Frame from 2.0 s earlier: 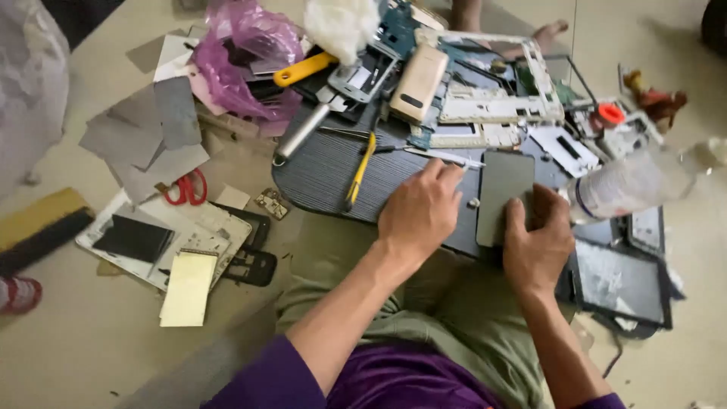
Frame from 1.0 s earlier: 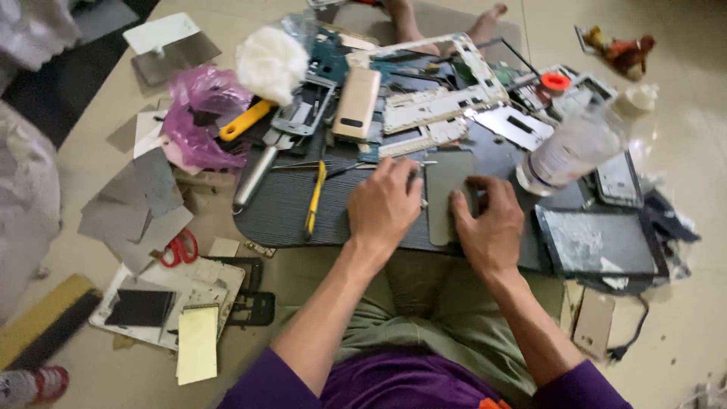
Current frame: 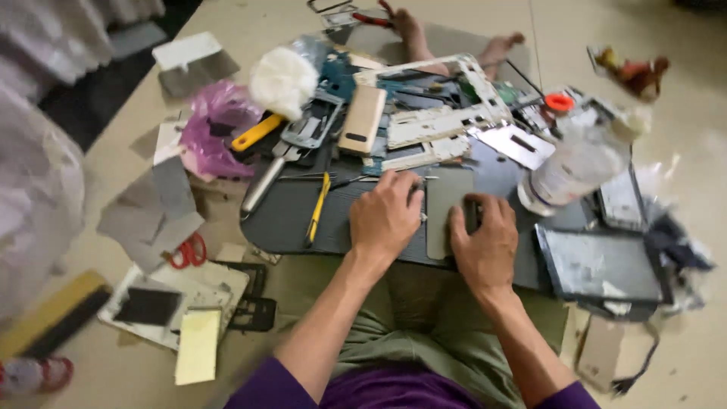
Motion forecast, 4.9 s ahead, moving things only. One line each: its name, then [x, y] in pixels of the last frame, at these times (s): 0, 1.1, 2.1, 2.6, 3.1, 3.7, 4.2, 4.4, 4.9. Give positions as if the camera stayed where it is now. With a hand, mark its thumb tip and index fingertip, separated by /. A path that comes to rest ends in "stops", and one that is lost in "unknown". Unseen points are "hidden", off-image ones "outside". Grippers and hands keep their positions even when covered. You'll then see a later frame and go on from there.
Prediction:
grey phone screen panel: [449, 211] [446, 211] [451, 216] [450, 217] [457, 223] [485, 233] stops
curved metal tweezers: [418, 185] [417, 190] [419, 213] [419, 213] [419, 213] [419, 213] [445, 200] stops
bunch of white device frames: [434, 118] [434, 118] [444, 120] [456, 104] [455, 99] [455, 102] [454, 102] [454, 106] [449, 114]
black and orange flex cable: hidden hidden [480, 161] [478, 161] [478, 169] [483, 179] stops
gold phone back cover: [361, 118] [361, 118] [361, 118] [365, 103] [367, 94] [368, 92] [369, 91] [366, 94] [362, 115]
left hand: [418, 193]/[415, 185] [419, 201]/[414, 188] [418, 162]/[416, 150] [434, 153]/[419, 135] [424, 143]/[419, 128] [423, 141]/[416, 127] [422, 140]/[417, 128] [422, 146]/[416, 135] [422, 161]/[412, 147]
right hand: [457, 209]/[468, 199] [455, 207]/[467, 198] [472, 212]/[487, 197] [472, 213]/[486, 198] [481, 221]/[490, 211] [429, 214]/[441, 195] [438, 232]/[438, 209] [442, 232]/[442, 205] [445, 218]/[445, 211]

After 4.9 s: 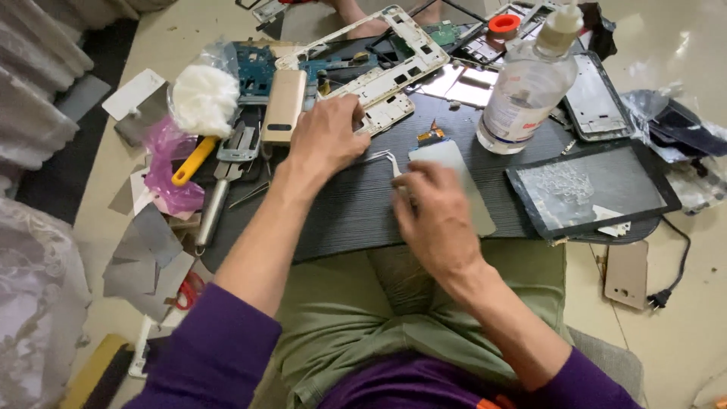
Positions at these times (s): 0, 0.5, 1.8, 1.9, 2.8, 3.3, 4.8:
curved metal tweezers: [396, 174] [403, 188] [364, 173] [360, 178] [377, 177] [378, 177] [384, 196]
bunch of white device frames: [377, 77] [369, 91] stops
clear plastic bottle: [527, 90] [568, 71] [536, 97] stops
small dirty cotton wad: [384, 200] [384, 200] [384, 200] [384, 200] [384, 200] [384, 200] [397, 185]
black and orange flex cable: [431, 134] [431, 134] [447, 136] [445, 135] [440, 124] [446, 122] [437, 129]
left hand: [369, 135]/[356, 123] [415, 206]/[407, 186] [352, 186]/[370, 176] [345, 184]/[369, 174] [376, 173]/[381, 189] [379, 184]/[373, 176] [384, 201]/[380, 204]
right hand: [399, 191]/[397, 183] [515, 103]/[583, 82] [429, 223]/[486, 149] [429, 222]/[488, 145] [450, 180]/[456, 162] [458, 166]/[459, 159] [450, 172]/[459, 152]

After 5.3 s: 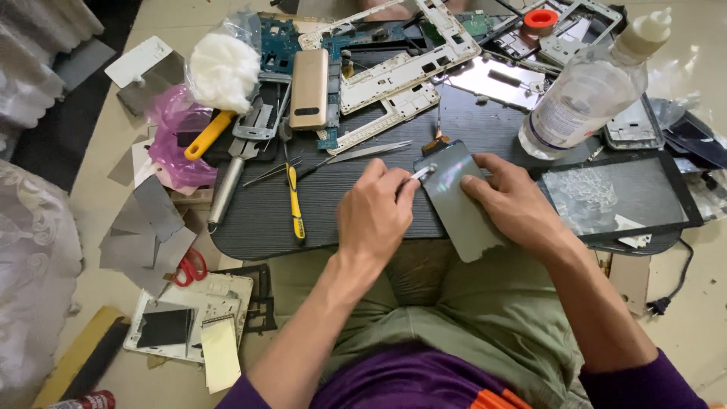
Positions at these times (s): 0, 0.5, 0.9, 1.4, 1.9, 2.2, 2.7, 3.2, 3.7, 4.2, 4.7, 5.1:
grey phone screen panel: [460, 201] [461, 199] [469, 188] [469, 195] [461, 193] [458, 195] [461, 190] [463, 192] [410, 208] [391, 236] stops
curved metal tweezers: [415, 178] [418, 181] [393, 171] [401, 177] [398, 176] [396, 177] [398, 172] [393, 174] [398, 168] [404, 162] stops
small dirty cotton wad: [432, 168] [436, 174] [412, 157] [403, 153] stops
black and orange flex cable: [437, 142] [438, 139] [464, 122] [453, 132] [452, 129] [455, 132] [461, 126] [466, 123] [407, 138] [441, 184] [442, 200] [431, 188]
left hand: [414, 183]/[409, 185] [419, 187]/[410, 188] [396, 176]/[386, 175] [400, 189]/[392, 176] [401, 183]/[393, 177] [405, 181]/[393, 176] [403, 175]/[394, 170] [403, 179]/[392, 162] [409, 160]/[405, 185] [414, 198]/[412, 212] [420, 193]/[412, 217] [413, 184]/[404, 207]
right hand: [471, 178]/[471, 159] [470, 180]/[467, 161] [485, 168]/[475, 163] [479, 173]/[476, 144] [475, 176]/[477, 145] [472, 184]/[478, 149] [478, 172]/[488, 133] [482, 174]/[490, 135] [446, 173]/[444, 157] [442, 184]/[436, 175] [439, 195]/[443, 202] [430, 184]/[429, 189]

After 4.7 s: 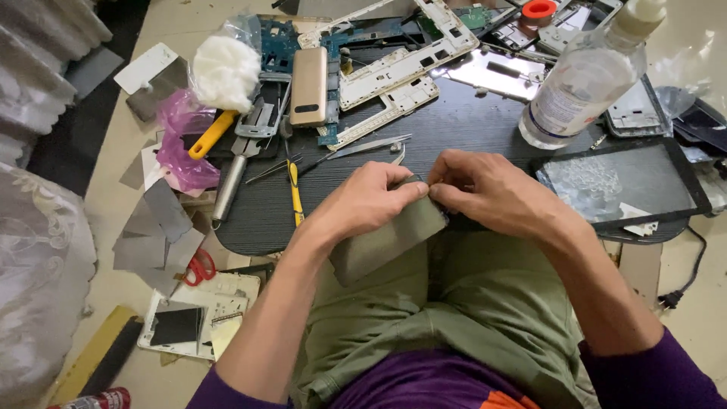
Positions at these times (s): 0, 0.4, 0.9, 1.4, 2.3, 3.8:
grey phone screen panel: [389, 236] [385, 234] [384, 229] [378, 226] [377, 209] [402, 226]
black and orange flex cable: [438, 193] [425, 183] [427, 176] [438, 165] [471, 139] [453, 149]
left hand: [416, 187]/[409, 211] [410, 178]/[401, 202] [405, 173]/[400, 195] [395, 165]/[395, 187] [375, 152]/[381, 165] [398, 171]/[398, 194]
right hand: [435, 188]/[440, 196] [426, 178]/[426, 183] [433, 167]/[430, 169] [448, 158]/[445, 158] [467, 146]/[476, 130] [445, 152]/[435, 172]

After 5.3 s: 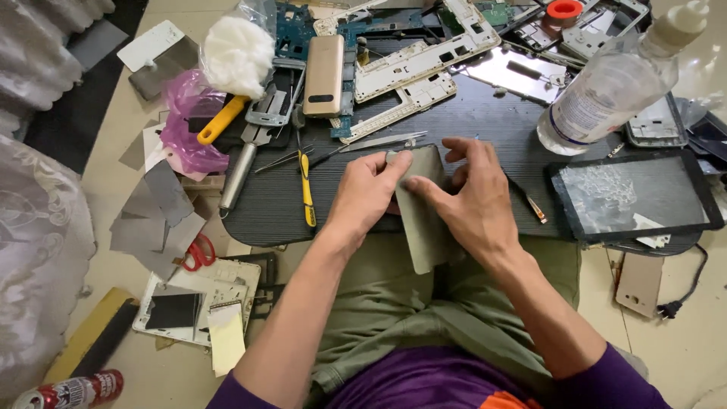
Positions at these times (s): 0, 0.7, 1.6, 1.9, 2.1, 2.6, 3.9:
grey phone screen panel: [425, 209] [428, 211] [429, 177] [472, 185] stops
left hand: [409, 157]/[408, 184] [409, 158]/[410, 184] [395, 166]/[401, 174] [398, 173]/[387, 164] [405, 175]/[395, 169] [394, 168]/[394, 167] [395, 169]/[395, 171]
right hand: [410, 181]/[448, 144] [457, 151]/[454, 158] [419, 203]/[445, 137] [446, 213]/[452, 145] [449, 210]/[451, 143] [441, 213]/[439, 153] [416, 200]/[431, 158]

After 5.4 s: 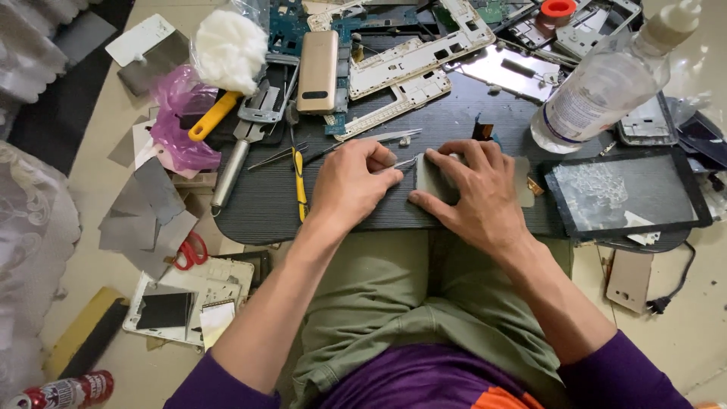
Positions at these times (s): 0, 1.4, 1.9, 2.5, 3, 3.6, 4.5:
curved metal tweezers: [401, 165] [401, 164] [399, 169] [394, 171] [396, 169] [390, 171] [381, 173]
right hand: [412, 196]/[427, 155] [414, 197]/[427, 156] [413, 198]/[427, 157] [413, 199]/[427, 157] [413, 197]/[428, 157] [414, 197]/[428, 155] [426, 183]/[436, 150]

